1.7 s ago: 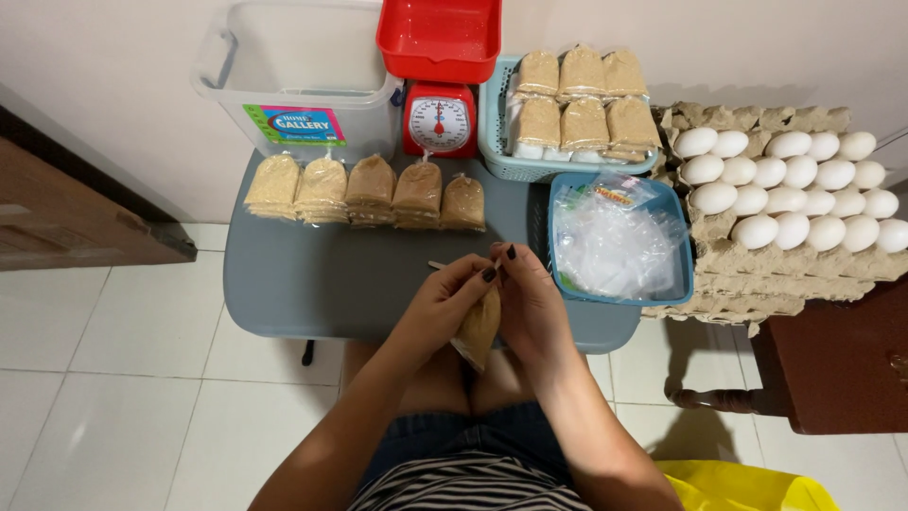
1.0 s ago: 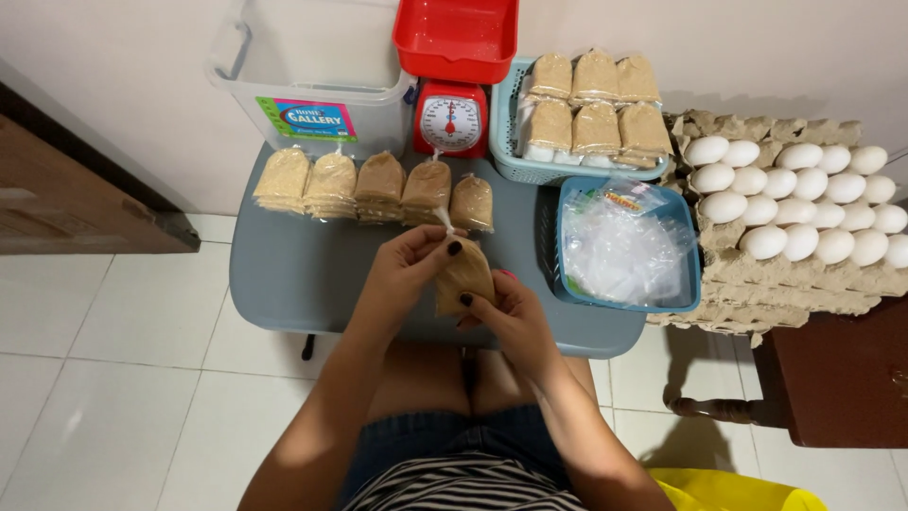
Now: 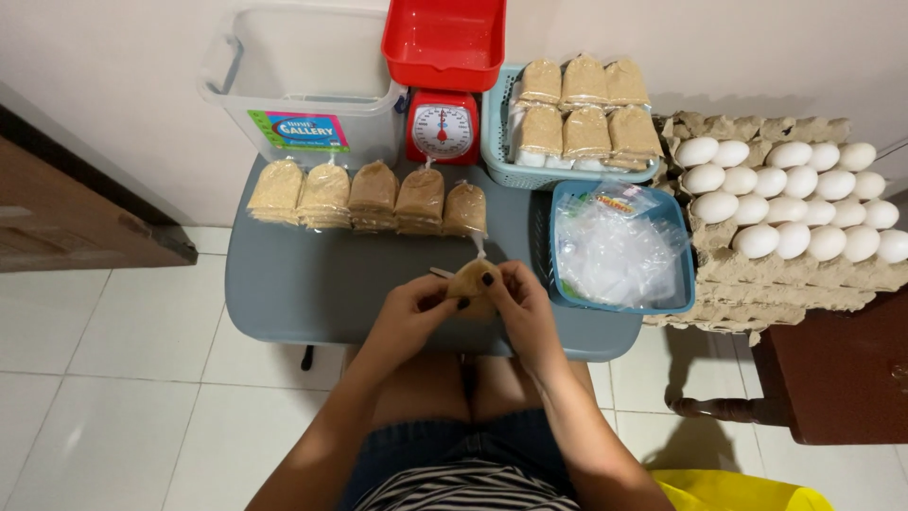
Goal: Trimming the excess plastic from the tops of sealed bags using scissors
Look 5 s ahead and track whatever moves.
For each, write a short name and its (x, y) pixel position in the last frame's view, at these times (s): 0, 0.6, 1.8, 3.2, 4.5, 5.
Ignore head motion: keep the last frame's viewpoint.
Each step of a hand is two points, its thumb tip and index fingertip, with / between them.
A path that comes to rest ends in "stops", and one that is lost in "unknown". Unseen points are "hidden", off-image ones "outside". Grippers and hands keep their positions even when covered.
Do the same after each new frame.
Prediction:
small bag of brown sugar: (474, 287) (462, 286) (453, 202) hidden hidden (466, 204)
small bag of brown sugar: (539, 81) (539, 81) (539, 81) (554, 74) (496, 209) (475, 284)
red-handled scissors: (444, 274) (444, 274) (444, 274) (444, 274) (478, 299) (565, 277)
left hand: (460, 302)/(465, 292) (450, 285)/(456, 275) (418, 265)/(424, 251) (589, 98)/(576, 92) (478, 214)/(484, 187) (455, 279)/(465, 260)
right hand: (490, 276)/(485, 282) (475, 280)/(473, 260) (454, 207)/(455, 179) (501, 297)/(497, 277) (488, 309)/(494, 309) (538, 298)/(534, 285)

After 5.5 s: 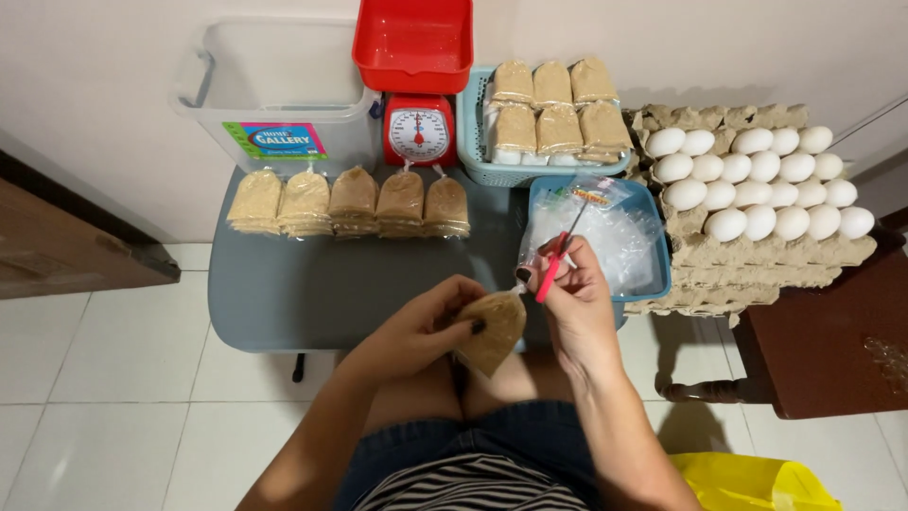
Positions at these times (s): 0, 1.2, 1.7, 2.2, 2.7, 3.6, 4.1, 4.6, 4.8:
small bag of brown sugar: (491, 329) (509, 329) (508, 342) (569, 326) (566, 297) (568, 313) (551, 302) (548, 256) (545, 258)
red-handled scissors: (558, 258) (585, 241) (613, 241) (688, 226) (681, 330) (697, 309) (693, 312) (635, 349) (587, 348)
left hand: (475, 326)/(494, 306) (515, 301)/(528, 305) (539, 299)/(547, 262) (587, 290)/(623, 266) (592, 264)/(628, 228) (608, 297)/(655, 261) (586, 279)/(633, 247) (590, 247)/(611, 213) (595, 254)/(618, 202)
right hand: (527, 272)/(550, 254) (547, 253)/(571, 238) (582, 241)/(609, 230) (636, 232)/(669, 224) (620, 351)/(627, 352) (638, 350)/(648, 365) (634, 348)/(647, 369) (580, 386)/(582, 387) (538, 375)/(541, 368)

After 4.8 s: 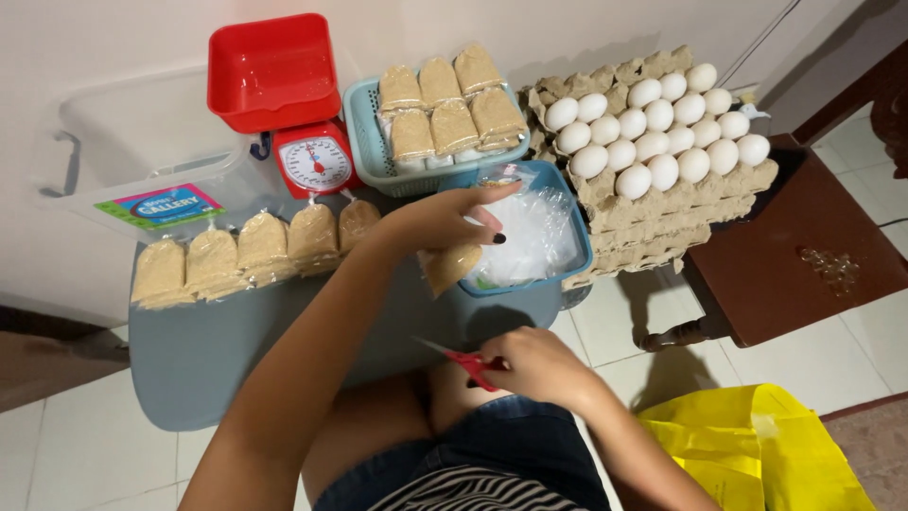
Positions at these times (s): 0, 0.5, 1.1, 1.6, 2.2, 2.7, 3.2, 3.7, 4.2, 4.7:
small bag of brown sugar: (448, 264) (409, 342) (363, 327) (376, 308) (383, 316) (385, 332) (355, 293) (349, 305) (361, 221) (350, 222)
red-handled scissors: (465, 362) (401, 350) (320, 335) stops
left hand: (502, 246)/(517, 187) (435, 291)/(453, 247) (332, 302)/(322, 260) (361, 310)/(367, 302) (378, 335)/(378, 327) (384, 346)/(388, 327) (342, 306)/(349, 293) (322, 294)/(329, 277) (288, 306)/(287, 289) (288, 306)/(287, 288)
right hand: (480, 377)/(485, 368) (426, 309)/(424, 310) (364, 353)/(368, 327) (376, 323)/(366, 325) (392, 307)/(390, 305) (378, 299)/(374, 303) (372, 315)/(374, 318) (363, 305)/(362, 301) (368, 214)/(376, 208) (363, 216)/(372, 201)

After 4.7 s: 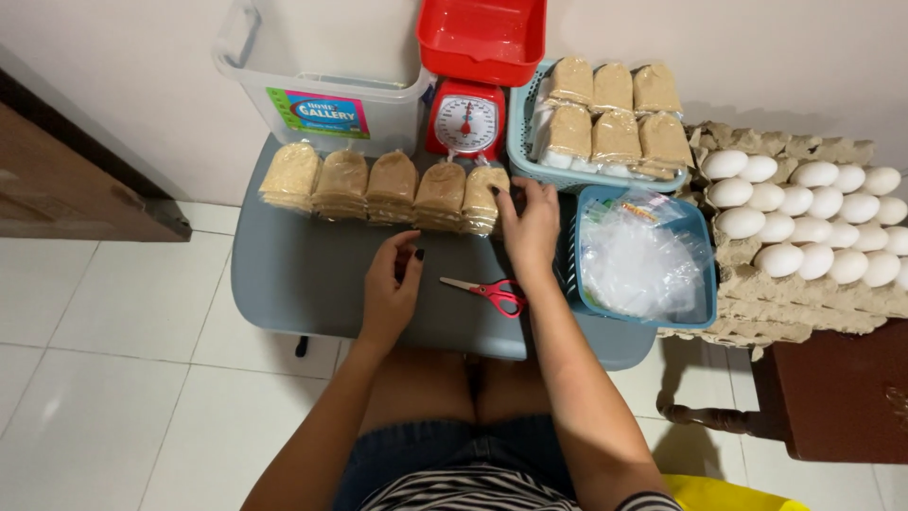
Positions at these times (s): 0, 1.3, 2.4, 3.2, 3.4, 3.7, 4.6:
left hand: (414, 253)/(416, 235) (288, 243)/(270, 207) (349, 232)/(344, 188) (347, 233)/(343, 188) (347, 233)/(343, 188) (396, 227)/(399, 187) (465, 232)/(470, 188)
right hand: (502, 193)/(514, 181) (490, 300)/(503, 255) (484, 306)/(506, 249) stops

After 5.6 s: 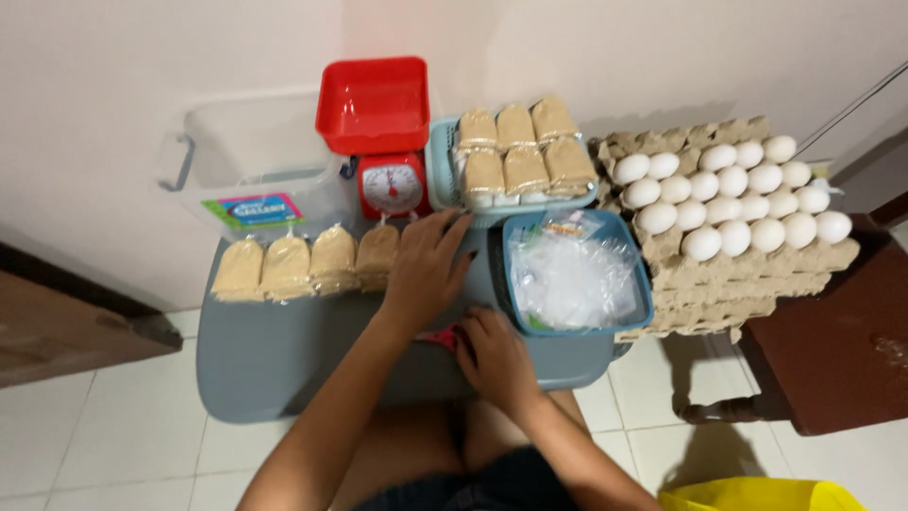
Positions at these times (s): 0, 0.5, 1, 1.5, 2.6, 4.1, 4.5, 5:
small bag of brown sugar: (477, 126) (477, 128) (490, 136) (436, 289) (476, 395) (491, 309) (500, 323) (497, 337)
red-handled scissors: (441, 336) (441, 336) (441, 336) (450, 346) (541, 313) (548, 324) stops
left hand: (469, 251)/(470, 215) (475, 130)/(458, 114) (491, 135)/(497, 114) (419, 278)/(416, 269) (490, 364)/(499, 369) (495, 333)/(490, 295) (493, 352)/(491, 334) (484, 346)/(485, 341)
right hand: (454, 343)/(461, 322) (469, 344)/(463, 326) (467, 347)/(459, 328) (466, 358)/(468, 347) (501, 323)/(532, 302) (509, 338)/(540, 321) stops

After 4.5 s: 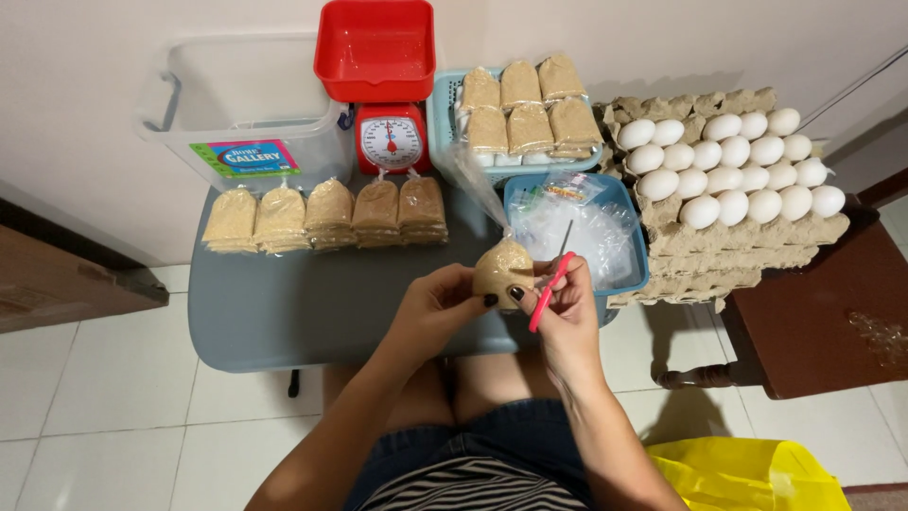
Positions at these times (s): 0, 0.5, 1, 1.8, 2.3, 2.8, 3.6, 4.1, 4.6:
small bag of brown sugar: (504, 275) (500, 288) (503, 301) (491, 294) (530, 285) (543, 284) (523, 268) (536, 267) (520, 273)
red-handled scissors: (553, 281) (555, 283) (552, 286) (603, 299) (618, 306) (628, 289) (636, 292) (685, 289) (680, 265)
left hand: (496, 302)/(495, 286) (488, 296)/(489, 292) (510, 267)/(517, 253) (512, 249)/(534, 228) (564, 252)/(588, 218) (592, 262)/(634, 228) (570, 251)/(594, 218) (582, 251)/(587, 198) (561, 253)/(579, 216)
right hand: (511, 288)/(544, 273) (512, 289)/(548, 273) (514, 292)/(546, 281) (570, 307)/(583, 295) (601, 332)/(623, 341) (622, 313)/(637, 334) (624, 320)/(641, 344) (672, 304)/(665, 336) (661, 271)/(646, 301)

